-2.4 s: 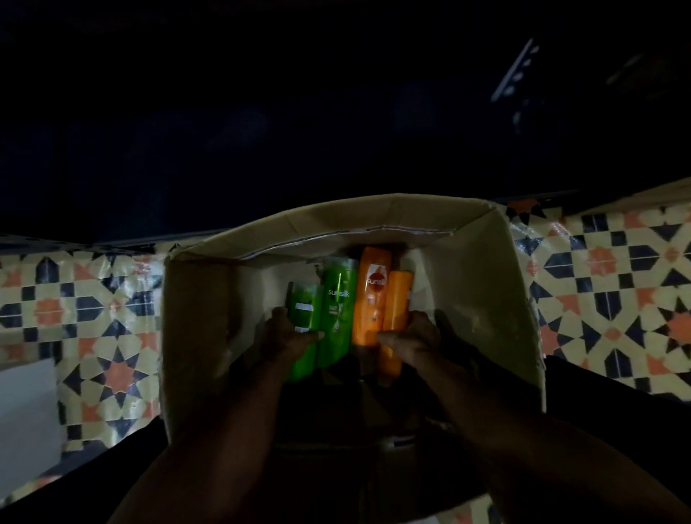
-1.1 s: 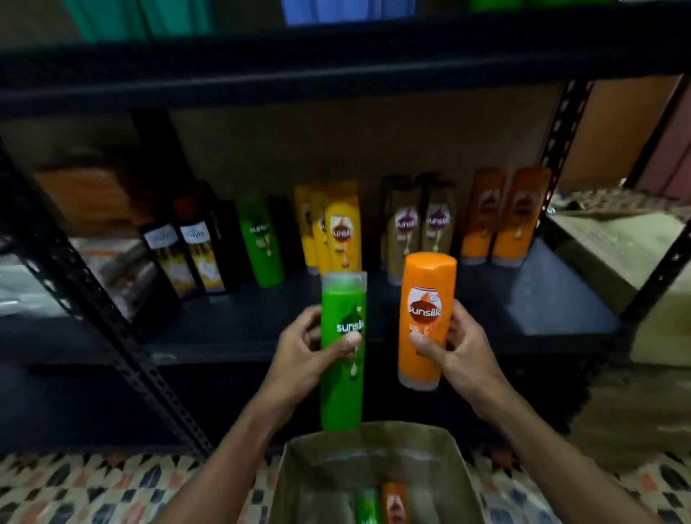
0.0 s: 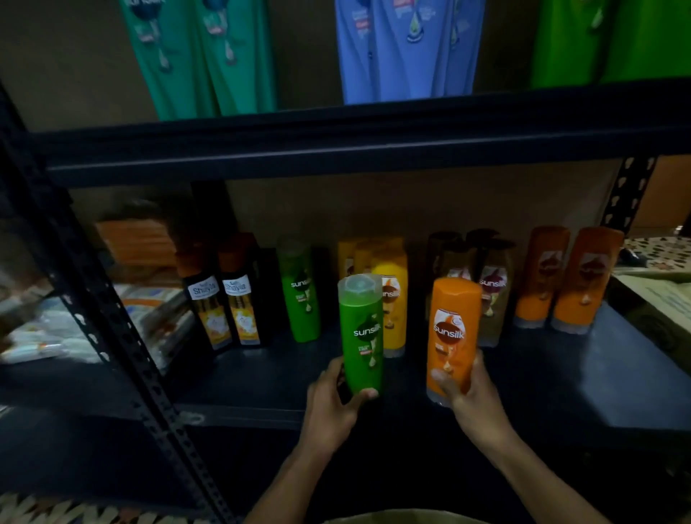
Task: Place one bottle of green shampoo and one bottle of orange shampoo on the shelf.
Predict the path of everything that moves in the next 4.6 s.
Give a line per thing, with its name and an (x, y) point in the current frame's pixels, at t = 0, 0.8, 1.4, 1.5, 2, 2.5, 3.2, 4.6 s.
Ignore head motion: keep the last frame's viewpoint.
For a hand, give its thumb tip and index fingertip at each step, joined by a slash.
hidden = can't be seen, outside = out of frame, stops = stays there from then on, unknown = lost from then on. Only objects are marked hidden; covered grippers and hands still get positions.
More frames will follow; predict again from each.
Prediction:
green Sunsilk shampoo bottle: (362, 336) (286, 306) stops
orange Sunsilk bottle: (452, 340) (421, 335) (421, 334) (422, 334) (428, 338) (517, 343) (583, 301) (577, 290)
left hand: (375, 391)/(360, 359) (302, 356)/(287, 341) (305, 349)/(288, 336) (305, 351)/(288, 338) (301, 371)/(275, 360) (440, 401)/(443, 383) (522, 377)/(528, 363) (519, 376)/(528, 362)
right hand: (431, 368)/(455, 336) (401, 369)/(430, 337) (400, 370)/(429, 334) (400, 370)/(429, 334) (406, 374)/(432, 342) (487, 383)/(518, 357) (554, 335)/(579, 318) (558, 328)/(587, 312)

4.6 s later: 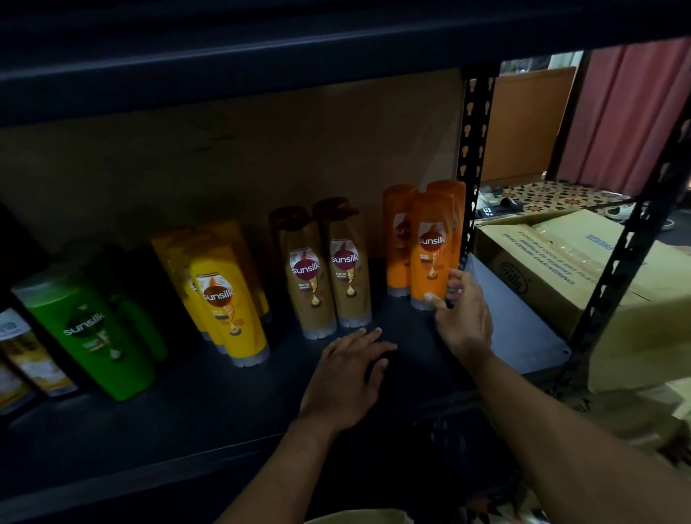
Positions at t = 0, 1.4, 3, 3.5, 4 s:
orange Sunsilk bottle: hidden outside outside outside (260, 488)
left hand: (385, 356)/(395, 338) outside outside outside outside/(156, 476)
right hand: (424, 293)/(449, 271) outside outside outside (259, 519)/(297, 426)

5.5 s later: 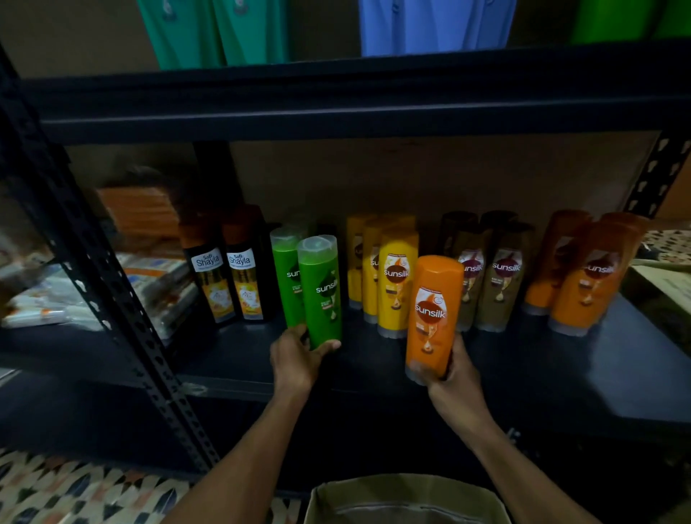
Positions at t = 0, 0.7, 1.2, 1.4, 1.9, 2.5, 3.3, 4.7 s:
orange Sunsilk bottle: (433, 319) (432, 319) (433, 319) (434, 319) (550, 326) (657, 305) (643, 284) (646, 281)
left hand: (338, 344)/(316, 343) (339, 329)/(314, 327) (340, 329)/(316, 331) (348, 340)/(326, 343) (479, 387)/(481, 367) (551, 364)/(553, 347) (550, 360)/(554, 344) (603, 321)/(561, 286)
right hand: (407, 361)/(433, 323) (407, 360)/(436, 321) (407, 360)/(434, 323) (410, 361)/(435, 329) (515, 368)/(548, 339) (621, 344)/(648, 323) (614, 321)/(648, 300) (616, 323)/(650, 299)

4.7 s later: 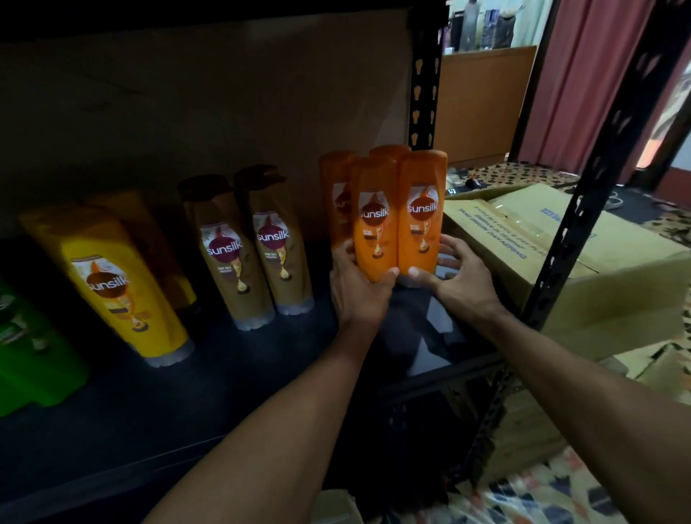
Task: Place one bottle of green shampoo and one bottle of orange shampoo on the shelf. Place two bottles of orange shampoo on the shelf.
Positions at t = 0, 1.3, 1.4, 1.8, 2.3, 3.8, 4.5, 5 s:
orange Sunsilk bottle: (375, 221) (239, 317) (199, 328) (132, 337) stops
orange Sunsilk bottle: (421, 217) (345, 290) (313, 298) (247, 310) (245, 305) stops
orange Sunsilk bottle: (338, 205) (338, 205) (338, 205) (338, 205) (338, 205) (363, 219) (366, 227) (370, 223)
orange Sunsilk bottle: (391, 157) (391, 157) (391, 157) (391, 157) (391, 157) (419, 212) stops
left hand: (398, 270)/(356, 242) (278, 380)/(239, 327) (243, 388)/(206, 331) (181, 398)/(153, 344) (176, 433)/(115, 381) (386, 270)/(361, 250) (390, 274)/(353, 248) (395, 274)/(367, 252)
right hand: (407, 269)/(438, 234) (342, 349)/(348, 307) (316, 358)/(319, 314) (259, 369)/(270, 317) (284, 394)/(305, 310) (412, 256)/(421, 236) (402, 270)/(424, 236) (401, 271)/(424, 234)

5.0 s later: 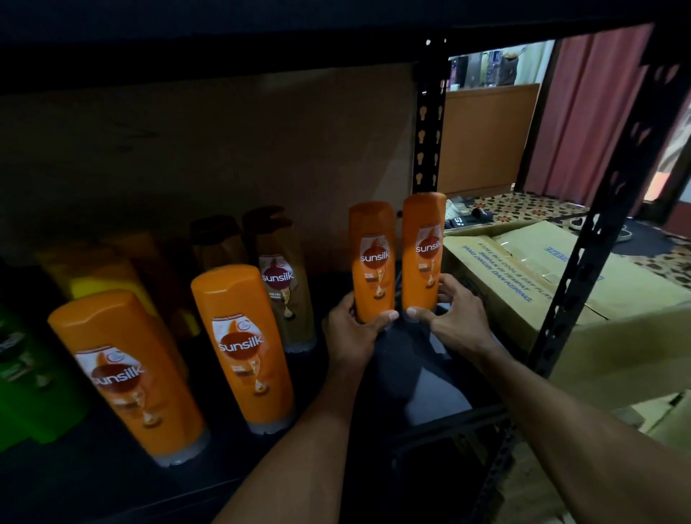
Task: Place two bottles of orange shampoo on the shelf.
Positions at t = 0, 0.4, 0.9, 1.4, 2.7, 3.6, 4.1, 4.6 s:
orange Sunsilk bottle: (132, 378) (132, 378) (132, 378) (132, 378) (132, 378) (235, 354) (374, 306) (379, 301)
orange Sunsilk bottle: (246, 349) (246, 349) (246, 349) (246, 349) (246, 349) (323, 331) (449, 288) (444, 281)
orange Sunsilk bottle: (374, 264) (374, 264) (375, 264) (374, 265) (362, 253) stops
left hand: (398, 314)/(371, 290) (396, 312)/(364, 288) (398, 310)/(364, 285) (398, 312)/(366, 287) (241, 471)/(229, 450) (268, 420)/(232, 372) (395, 360)/(367, 327) (401, 354)/(375, 325)
right hand: (404, 310)/(427, 273) (404, 309)/(427, 273) (403, 307)/(424, 273) (405, 309)/(426, 277) (315, 412)/(355, 344) (293, 395)/(336, 342) (420, 340)/(455, 303) (421, 332)/(455, 296)

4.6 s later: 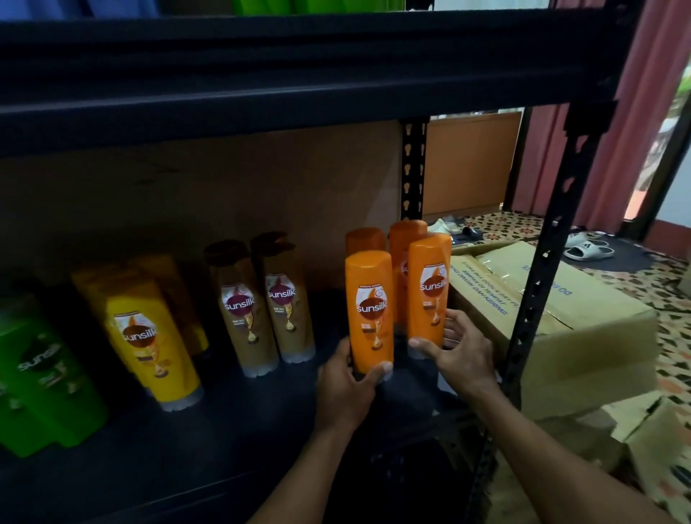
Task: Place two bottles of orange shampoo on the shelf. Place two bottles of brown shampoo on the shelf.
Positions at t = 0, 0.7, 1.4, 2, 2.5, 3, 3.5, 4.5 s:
orange Sunsilk bottle: (370, 314) (378, 308) (381, 304) stops
left hand: (391, 362)/(367, 336) (402, 352)/(374, 328) (403, 347)/(372, 327) (400, 344)/(369, 323) (397, 343)/(368, 322) (396, 343)/(367, 322) (392, 359)/(361, 333) (266, 351)/(237, 333)
right hand: (409, 342)/(438, 311) (409, 338)/(439, 305) (409, 337)/(438, 308) (406, 339)/(437, 307) (407, 339)/(438, 308) (409, 338)/(439, 307) (414, 341)/(461, 300) (279, 350)/(303, 313)

